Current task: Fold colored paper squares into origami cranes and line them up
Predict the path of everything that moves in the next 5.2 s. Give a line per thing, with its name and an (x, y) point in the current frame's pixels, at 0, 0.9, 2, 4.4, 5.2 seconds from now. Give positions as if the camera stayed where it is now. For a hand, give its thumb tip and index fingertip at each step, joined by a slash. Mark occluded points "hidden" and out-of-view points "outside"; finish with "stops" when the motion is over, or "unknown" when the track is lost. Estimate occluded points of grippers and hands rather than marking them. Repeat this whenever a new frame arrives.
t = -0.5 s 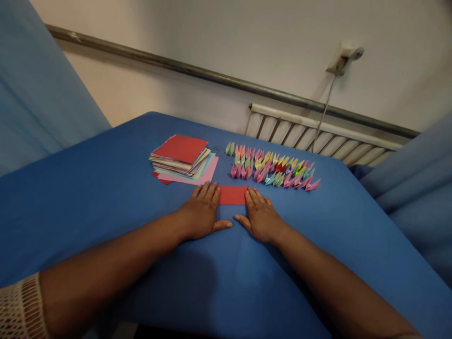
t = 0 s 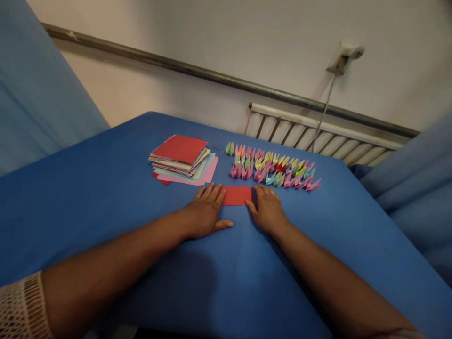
stack of colored paper squares: (182, 157) (182, 157) (182, 157) hidden (141, 165)
left hand: (234, 225)/(225, 192) (236, 242)/(246, 215) (227, 202)/(226, 185) unknown
right hand: (246, 200)/(253, 187) (246, 200)/(253, 184) (239, 207)/(246, 182) (240, 208)/(240, 187) (242, 207)/(241, 186)

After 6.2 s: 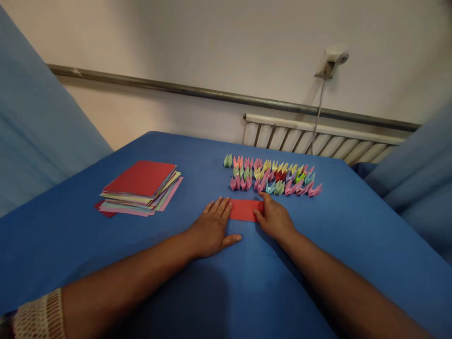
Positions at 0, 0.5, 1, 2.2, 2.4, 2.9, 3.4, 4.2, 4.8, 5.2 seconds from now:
red origami paper sheet: (243, 210) (243, 210) (244, 212) (240, 227) (243, 220) (238, 211) (237, 210) (240, 213) (239, 209) (241, 197)
left hand: (243, 241)/(237, 207) (245, 253)/(239, 214) (239, 226)/(244, 213) (222, 230)/(236, 216) (225, 226)/(233, 223) (226, 215)/(224, 216) (241, 251)/(245, 215) (232, 215)/(228, 197) (231, 209)/(224, 209) (232, 199)/(230, 200)
right hand: (256, 210)/(258, 192) (244, 222)/(251, 204) (253, 212)/(257, 207) (251, 218)/(243, 216) (255, 211)/(246, 214) (259, 201)/(259, 190) (227, 256)/(227, 218) (245, 215)/(253, 205) (247, 209)/(250, 196) (255, 199)/(254, 196)

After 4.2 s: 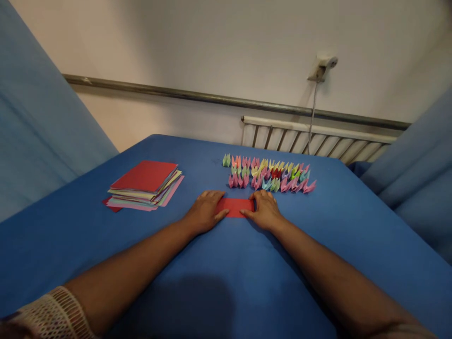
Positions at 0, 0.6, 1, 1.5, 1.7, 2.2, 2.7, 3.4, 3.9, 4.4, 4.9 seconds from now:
red origami paper sheet: (237, 208) (236, 204) (236, 192) (235, 192) (236, 192) (240, 203) (241, 204) (242, 204) (236, 206) (232, 206) (231, 210)
left hand: (228, 210)/(226, 193) (228, 204)/(221, 204) (229, 194)/(227, 195) (227, 191)/(226, 191) (229, 195)/(228, 193) (236, 205)/(235, 202) (235, 206)/(233, 205) (235, 204)/(232, 193) (232, 198)/(228, 193) (228, 204)/(230, 194) (229, 209)/(234, 195)
right hand: (242, 210)/(250, 201) (243, 204)/(246, 192) (249, 193)/(249, 191) (247, 196)/(246, 196) (246, 197)/(246, 199) (239, 207)/(237, 209) (237, 222)/(232, 212) (238, 211)/(236, 206) (241, 204)/(239, 207) (243, 210)/(239, 201) (234, 225)/(233, 217)

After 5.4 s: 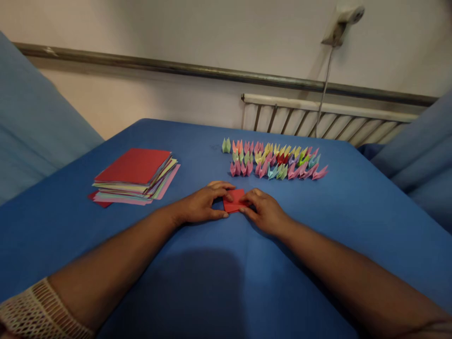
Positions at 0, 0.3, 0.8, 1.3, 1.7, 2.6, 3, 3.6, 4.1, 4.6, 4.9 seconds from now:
left hand: (228, 219)/(235, 201) (229, 207)/(232, 204) (230, 202)/(224, 206) (228, 201)/(225, 197) (232, 204)/(223, 195) (231, 193)/(230, 180) (232, 199)/(237, 185) (234, 213)/(234, 209) (232, 206)/(228, 209) (229, 206)/(232, 208) (239, 222)/(238, 212)
right hand: (241, 209)/(240, 205) (241, 211)/(241, 207) (244, 207)/(244, 208) (243, 215)/(238, 217) (242, 211)/(239, 213) (237, 212)/(232, 211) (247, 209)/(239, 206) (242, 214)/(238, 210) (243, 206)/(244, 208) (243, 208)/(237, 200) (243, 207)/(238, 196)

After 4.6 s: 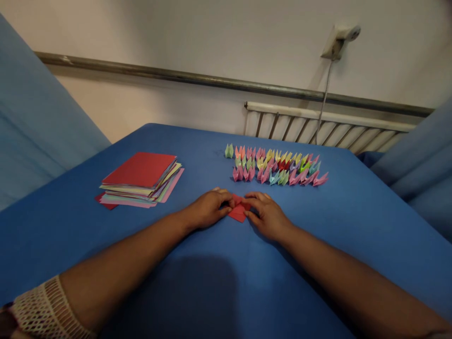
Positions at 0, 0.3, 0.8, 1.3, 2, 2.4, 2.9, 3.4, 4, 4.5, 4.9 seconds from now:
red origami paper sheet: (238, 209) (241, 208) (242, 206) (233, 209) (232, 208) (232, 202) (230, 204) (228, 203) (232, 203) (230, 202) (232, 199)
left hand: (232, 210)/(235, 212) (242, 227)/(241, 216) (237, 215)/(238, 215) (229, 204)/(233, 210) (231, 218)/(234, 215) (226, 209)/(227, 211) (223, 210)/(222, 212) (224, 209)/(230, 206) (221, 220)/(231, 212) (232, 204)/(226, 188) (237, 204)/(228, 204)
right hand: (246, 212)/(240, 204) (246, 211)/(241, 200) (246, 211)/(242, 202) (243, 218)/(236, 206) (237, 223)/(234, 212) (236, 210)/(238, 212) (240, 211)/(235, 208) (237, 219)/(230, 212) (241, 217)/(238, 217) (238, 212)/(237, 213) (238, 208)/(236, 202)

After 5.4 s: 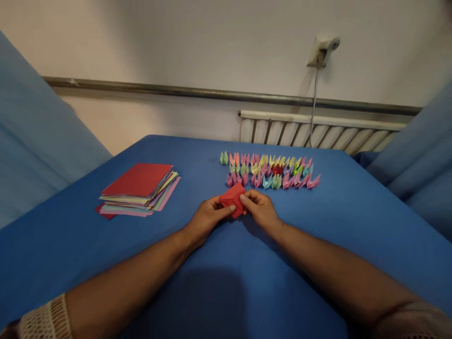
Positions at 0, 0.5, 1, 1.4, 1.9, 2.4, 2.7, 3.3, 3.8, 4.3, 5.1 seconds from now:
red origami paper sheet: (234, 200) (233, 204) (234, 204) (234, 203) (236, 213) (236, 215) (233, 200) (232, 195) stops
left hand: (237, 206)/(236, 203) (234, 207)/(232, 202) (236, 209)/(235, 201) (229, 197)/(230, 205) (232, 206)/(233, 193) (234, 209)/(237, 203) (226, 197)/(229, 190) (227, 198)/(227, 189) stops
right hand: (240, 196)/(243, 206) (238, 198)/(241, 209) (241, 195)/(233, 204) (237, 199)/(231, 201) (239, 201)/(246, 211) (238, 197)/(242, 210) (244, 195)/(237, 200) stops

